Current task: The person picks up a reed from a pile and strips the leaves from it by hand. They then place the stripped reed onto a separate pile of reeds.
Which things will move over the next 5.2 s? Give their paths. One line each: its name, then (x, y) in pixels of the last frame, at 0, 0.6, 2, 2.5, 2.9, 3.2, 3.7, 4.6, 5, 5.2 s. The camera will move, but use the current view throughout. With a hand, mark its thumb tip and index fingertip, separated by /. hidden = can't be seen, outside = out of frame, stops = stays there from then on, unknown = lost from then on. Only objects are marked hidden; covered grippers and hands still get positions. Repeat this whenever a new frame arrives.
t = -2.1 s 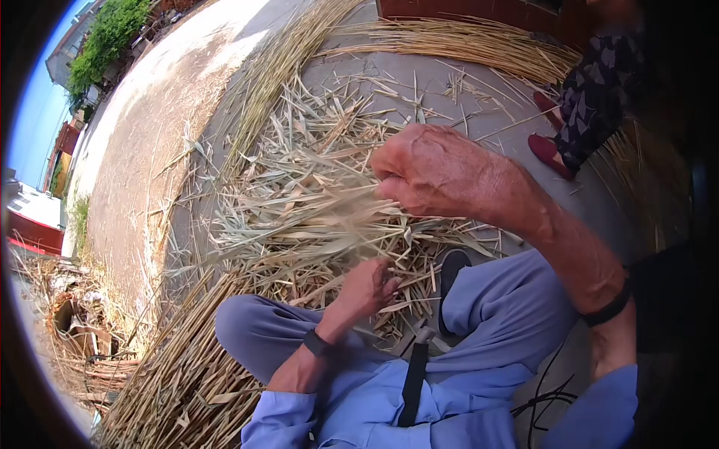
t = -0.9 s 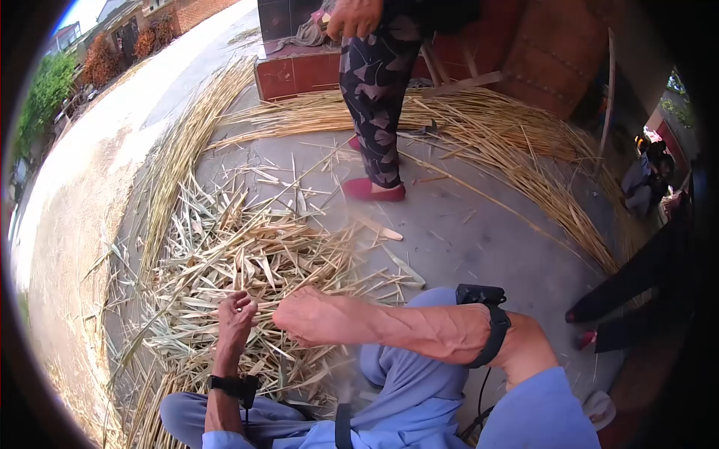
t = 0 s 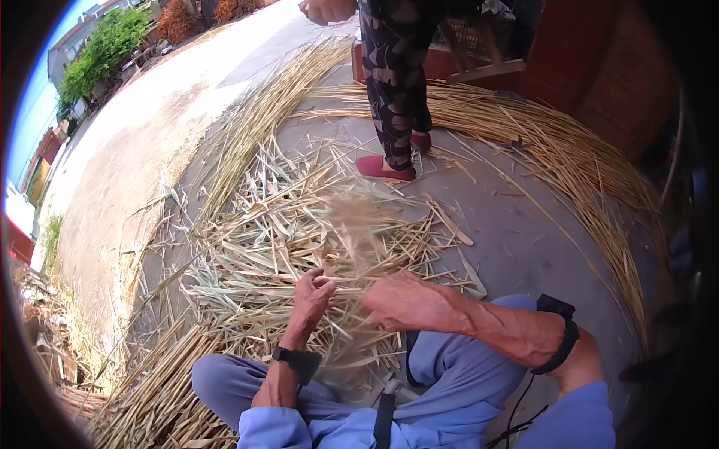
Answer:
left hand: (333, 281)/(322, 272) (337, 281)/(325, 271) (340, 283)/(328, 272) (339, 282)/(327, 270) (338, 281)/(325, 268) (337, 280)/(325, 268) (327, 280)/(320, 267) (204, 291)/(210, 290) (264, 297)/(257, 291) (278, 317)/(278, 311)
right hand: (379, 319)/(383, 307) (379, 321)/(381, 308) (374, 321)/(381, 308) (371, 322)/(379, 310) (370, 324)/(381, 313) (369, 325)/(380, 313) (370, 323)/(379, 313) (415, 254)/(416, 253) (382, 242)/(387, 243) (365, 247)/(372, 247)

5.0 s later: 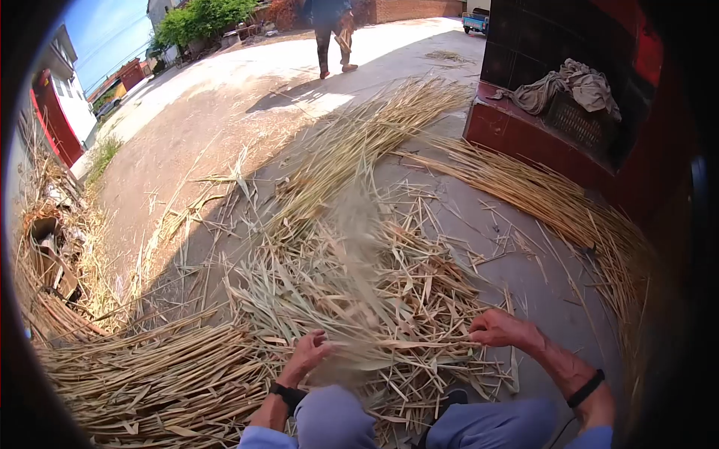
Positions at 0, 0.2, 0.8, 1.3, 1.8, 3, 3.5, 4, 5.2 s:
long reed stalk: hidden hidden hidden hidden hidden (116, 395) (127, 395) (167, 438) (325, 345)
left hand: (331, 344)/(323, 332) (336, 365)/(334, 356) (234, 391)/(233, 384) (172, 398)/(170, 395) (178, 393)/(174, 392) (111, 391)/(117, 396) (123, 393)/(127, 392) (281, 426)/(277, 402) outside/(504, 435)
right hand: (475, 338)/(476, 338) (460, 340)/(464, 339) (406, 372)/(420, 364) (379, 403)/(386, 392) (373, 413)/(378, 402) (376, 408)/(387, 397) (348, 409)/(347, 398) (309, 413)/(305, 412) (587, 358)/(586, 356)

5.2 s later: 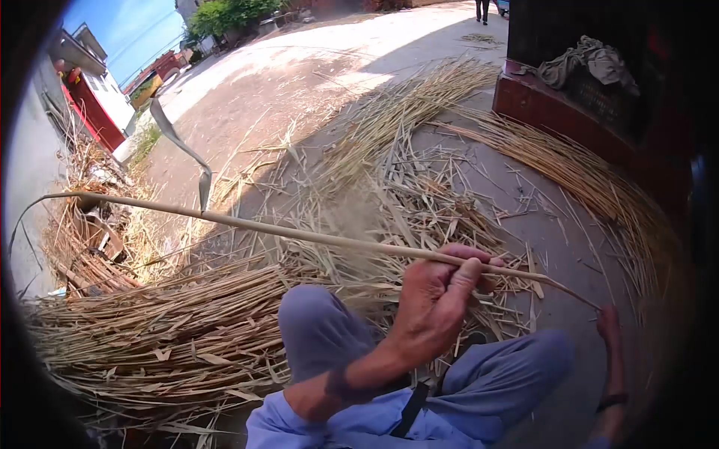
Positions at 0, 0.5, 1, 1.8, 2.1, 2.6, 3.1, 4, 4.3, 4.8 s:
long reed stalk: (359, 245) (496, 259) (455, 249) (473, 285) (472, 277) (443, 273) (453, 251) (492, 281) (498, 283) (462, 265)
left hand: (478, 259)/(489, 260) (428, 226)/(436, 228) (439, 239)/(440, 244) (483, 285)/(482, 288) (470, 274)/(470, 278) (429, 263)/(432, 266) (375, 225)/(379, 228) (425, 260)/(427, 274) (428, 260)/(432, 266) (398, 244)/(405, 251)
right hand: (601, 311)/(600, 310) (587, 303)/(588, 301) (491, 273)/(492, 261) (520, 296)/(525, 296) (511, 294)/(514, 296) (550, 246)/(544, 254) (539, 286)/(538, 278) (522, 289)/(522, 287) (521, 288)/(519, 288) (528, 295)/(532, 293)

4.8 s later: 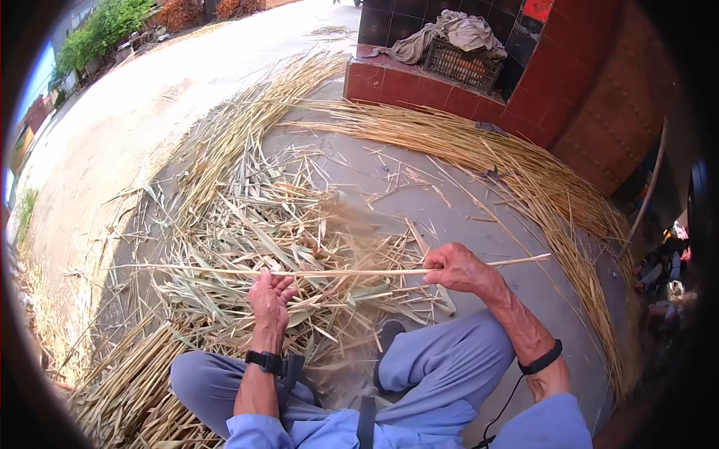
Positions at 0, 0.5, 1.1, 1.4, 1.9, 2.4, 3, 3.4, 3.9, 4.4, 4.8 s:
long reed stalk: (343, 273) (336, 286) (333, 281) (335, 280) (336, 289) (347, 294) (304, 296) (313, 293) (335, 298) (343, 289) (395, 296)
left hand: (268, 270)/(278, 274) (316, 281)/(325, 280) (290, 275)/(302, 277) (293, 275)/(307, 278) (303, 283)/(312, 286) (350, 294)/(359, 295) (343, 290)/(348, 297) (343, 286)/(346, 292) (354, 296)/(355, 299) (307, 286)/(313, 285) (351, 294)/(358, 297)
right hand: (429, 280)/(432, 276) (410, 287)/(418, 291) (421, 282)/(423, 286) (416, 277)/(418, 286) (414, 245)/(415, 256) (392, 294)/(396, 292) (395, 299)/(400, 304) (395, 288)/(398, 294) (390, 285)/(391, 279) (424, 283)/(425, 285) (395, 307)/(394, 294)

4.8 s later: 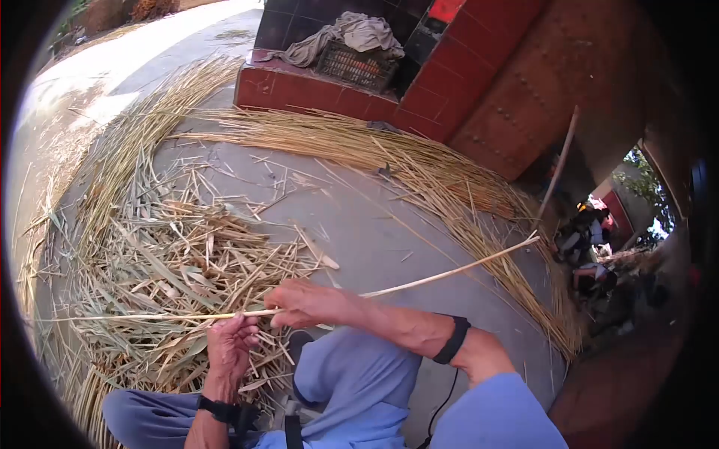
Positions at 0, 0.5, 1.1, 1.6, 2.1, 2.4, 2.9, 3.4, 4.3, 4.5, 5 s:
long reed stalk: (281, 310) (326, 293) (263, 300) (249, 302) (250, 305) (248, 299) (245, 298) (230, 312) (222, 303) (234, 308) (239, 313)
left hand: (238, 313)/(246, 315) (230, 305)/(235, 306) (213, 302)/(217, 305) (214, 303)/(219, 304) (226, 301)/(229, 304) (224, 298)/(227, 298) (227, 296)/(233, 297) (247, 308)/(251, 310) (188, 294)/(195, 294) (229, 306)/(230, 309) (239, 311)/(238, 313)
right hand: (281, 323)/(278, 309) (290, 308)/(295, 306) (297, 297)/(306, 301) (292, 296)/(298, 301) (288, 305)/(293, 312) (285, 297)/(289, 305) (277, 299)/(284, 307) (280, 282)/(274, 272) (284, 305)/(282, 310) (268, 313)/(274, 311) (274, 267)/(279, 278)

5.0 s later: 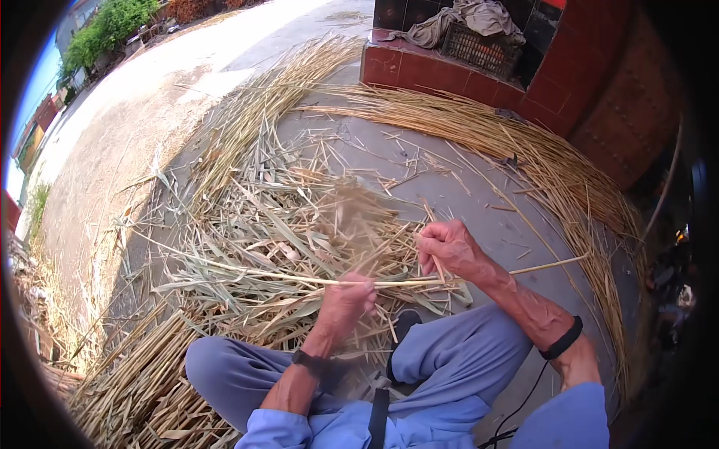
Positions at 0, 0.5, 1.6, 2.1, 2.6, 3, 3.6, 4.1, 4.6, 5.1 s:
long reed stalk: (371, 284) (362, 274) (344, 266) (346, 256) (363, 222) (316, 216) (320, 210) (327, 209) (348, 215) (360, 219)
long dry reed leaf with sheath: hidden hidden (271, 228) (283, 214) (337, 160) (529, 119) hidden hidden hidden hidden
left hand: (371, 283)/(370, 284) (349, 273)/(350, 274) (373, 278)/(371, 272) (367, 255)/(365, 261) (397, 232)/(398, 240) (361, 227)/(365, 238) (371, 225)/(371, 236) (364, 213)/(368, 221) (361, 211)/(368, 220) (405, 232)/(402, 239)
right hand: (420, 244)/(421, 256) (512, 165)/(502, 173) (401, 276)/(397, 276) (395, 276)/(392, 276) (417, 247)/(421, 250) (524, 169)/(513, 178) (389, 252)/(401, 250) (438, 258)/(437, 250) (421, 249)/(422, 249) (418, 252)/(415, 248)

